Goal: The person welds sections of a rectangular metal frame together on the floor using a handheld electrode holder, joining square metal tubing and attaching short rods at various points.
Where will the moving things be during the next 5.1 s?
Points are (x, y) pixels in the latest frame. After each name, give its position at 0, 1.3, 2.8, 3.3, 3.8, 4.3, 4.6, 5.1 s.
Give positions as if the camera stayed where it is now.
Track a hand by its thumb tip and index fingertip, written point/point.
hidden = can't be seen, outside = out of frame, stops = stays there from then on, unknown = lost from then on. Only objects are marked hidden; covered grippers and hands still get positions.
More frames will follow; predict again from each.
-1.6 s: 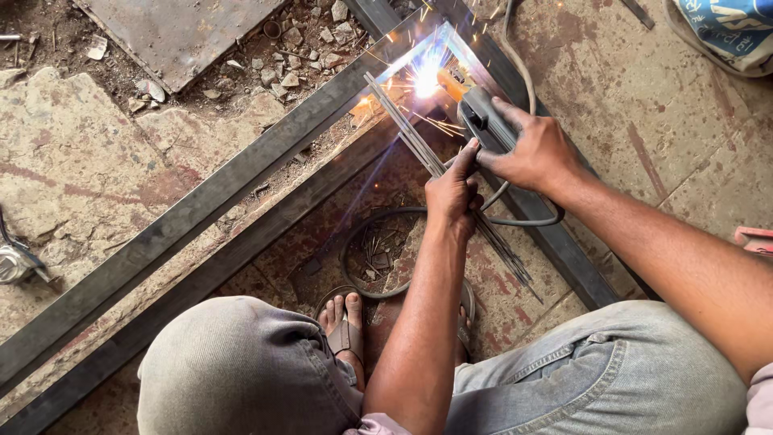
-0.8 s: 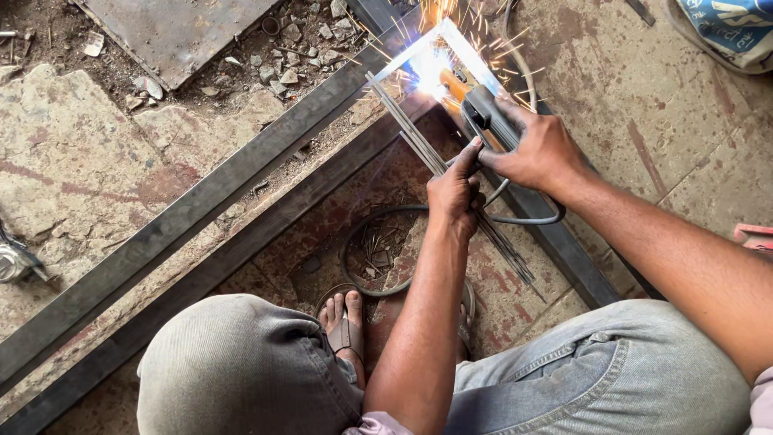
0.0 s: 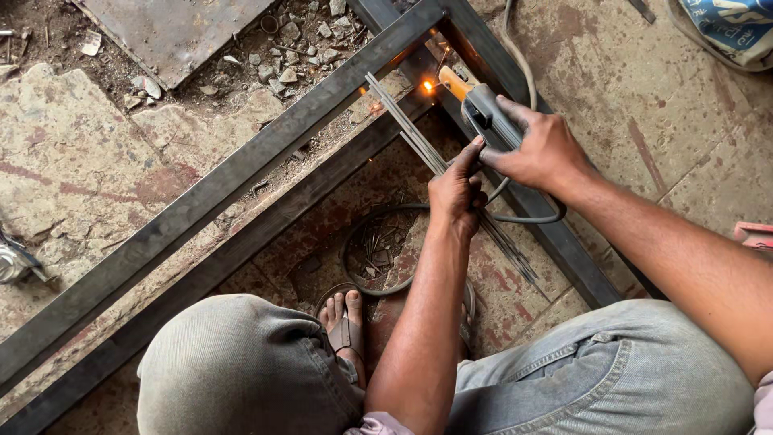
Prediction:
orange and grey electrode holder: (484, 111) (486, 116) (482, 120) (482, 121) (481, 121) (494, 96) (495, 55) (462, 53)
bundle of welding rods: (449, 179) (452, 183) (450, 185) (450, 185) (449, 186) (449, 165) (440, 116) (414, 116)
left hand: (478, 141)/(481, 156) (477, 142)/(480, 156) (476, 144)/(480, 158) (475, 145)/(478, 160) (474, 145)/(475, 160) (484, 126)/(487, 139) (493, 91)/(482, 89) (467, 96)/(448, 86)
right hand: (486, 157)/(507, 98) (481, 159)/(505, 101) (480, 161)/(502, 104) (479, 162)/(502, 105) (479, 163)/(500, 107) (497, 140)/(519, 89) (491, 105)/(522, 56) (448, 93)/(488, 62)

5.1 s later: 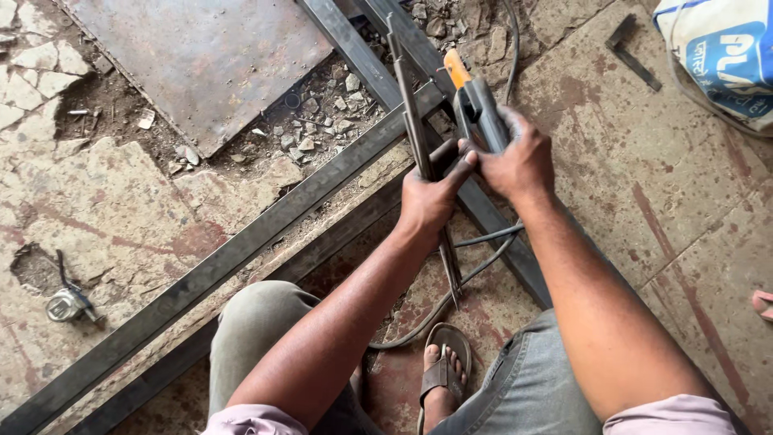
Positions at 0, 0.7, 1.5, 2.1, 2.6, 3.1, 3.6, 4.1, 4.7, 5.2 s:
orange and grey electrode holder: (476, 106) (475, 114) (469, 109) (465, 111) (463, 114) (461, 113) (464, 110) (470, 99) (468, 98) (469, 90)
left hand: (472, 154)/(460, 139) (473, 160)/(450, 144) (468, 158)/(446, 142) (463, 157)/(445, 142) (461, 157)/(447, 142) (461, 157)/(446, 141) (462, 155)/(447, 140) (465, 147)/(455, 131) (467, 143)/(460, 134) (468, 139)/(460, 132)
right hand: (461, 144)/(503, 112) (455, 149)/(496, 115) (453, 146)/(496, 107) (443, 150)/(487, 111) (446, 148)/(487, 107) (444, 146)/(487, 113) (446, 148)/(486, 110) (451, 132)/(488, 106) (466, 139)/(495, 95) (479, 128)/(496, 87)

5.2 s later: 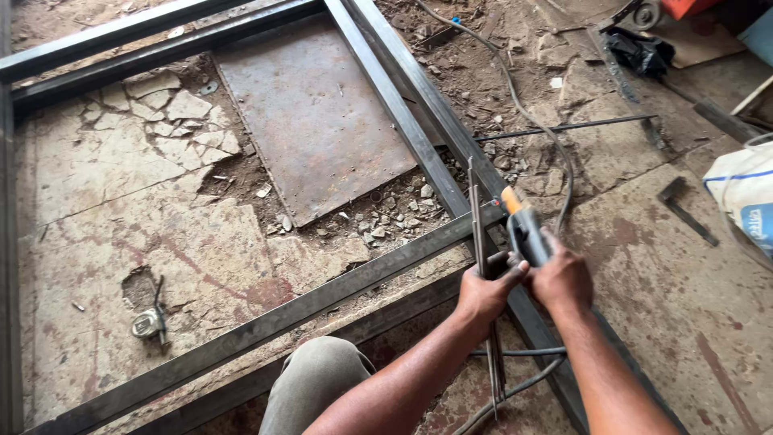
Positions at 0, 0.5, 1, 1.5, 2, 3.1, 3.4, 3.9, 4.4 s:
orange and grey electrode holder: (525, 230) (525, 222) (523, 221) (526, 222) (521, 212) (528, 223) (531, 221) (539, 218) (543, 220)
left hand: (524, 269)/(516, 262) (524, 259)/(519, 256) (520, 261)/(507, 252) (524, 263)/(512, 253) (521, 260)/(511, 251) (528, 267)/(518, 258) (535, 262)/(528, 256) (539, 265)/(532, 259) (541, 268)/(535, 258)
right hand: (533, 262)/(550, 231) (517, 254)/(546, 224) (522, 260)/(557, 224) (518, 257)/(549, 230) (512, 249)/(544, 224) (515, 252)/(557, 230) (515, 250)/(559, 227) (522, 250)/(565, 233) (527, 249)/(578, 225)

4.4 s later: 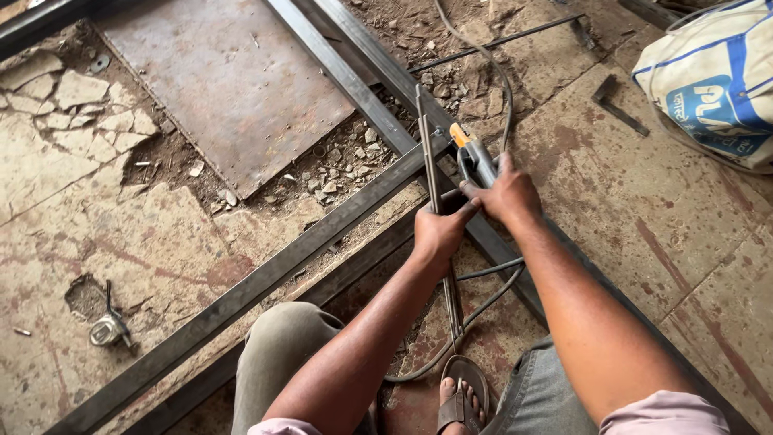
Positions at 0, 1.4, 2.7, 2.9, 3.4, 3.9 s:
orange and grey electrode holder: (475, 156) (501, 50) (453, 53) (468, 46) (467, 55) (472, 57)
bundle of welding rods: (437, 214) (348, 159) (288, 215) stops
left hand: (477, 202)/(470, 194) (389, 135)/(392, 139) (322, 200)/(327, 207) stops
right hand: (464, 187)/(508, 155) (502, 74)/(525, 47) (460, 72)/(476, 55) (468, 70)/(485, 54) (469, 74)/(484, 58) (477, 69)/(492, 65)

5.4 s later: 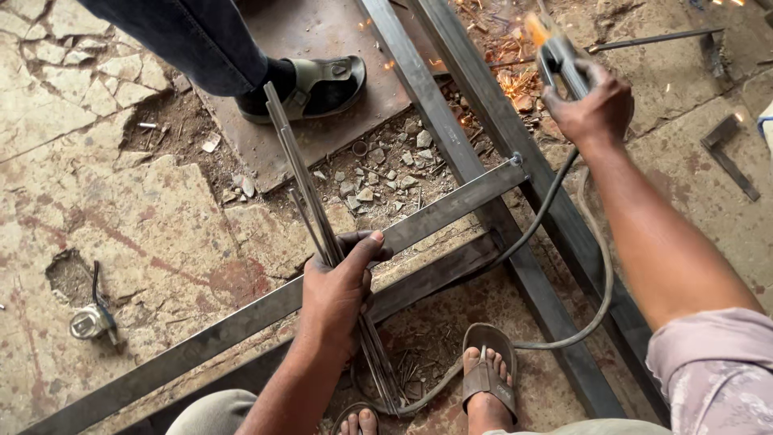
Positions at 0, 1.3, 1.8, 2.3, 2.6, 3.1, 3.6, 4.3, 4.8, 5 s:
orange and grey electrode holder: (560, 63) (418, 110) (428, 90) (417, 99) (415, 113) (423, 106) (414, 111) (417, 122) stops
bundle of welding rods: (333, 251) (341, 242) (344, 242) (346, 241) (346, 241) (349, 238) (348, 239) (345, 243) (338, 241) (339, 242)
right hand: (547, 90)/(578, 67) (439, 139)/(436, 108) (441, 134)/(449, 93) (436, 137)/(439, 95) (437, 135)/(426, 113) (436, 134)/(452, 99) (436, 133)/(425, 108) (437, 134)/(425, 121) (442, 142)/(430, 128) (443, 141)/(431, 127)

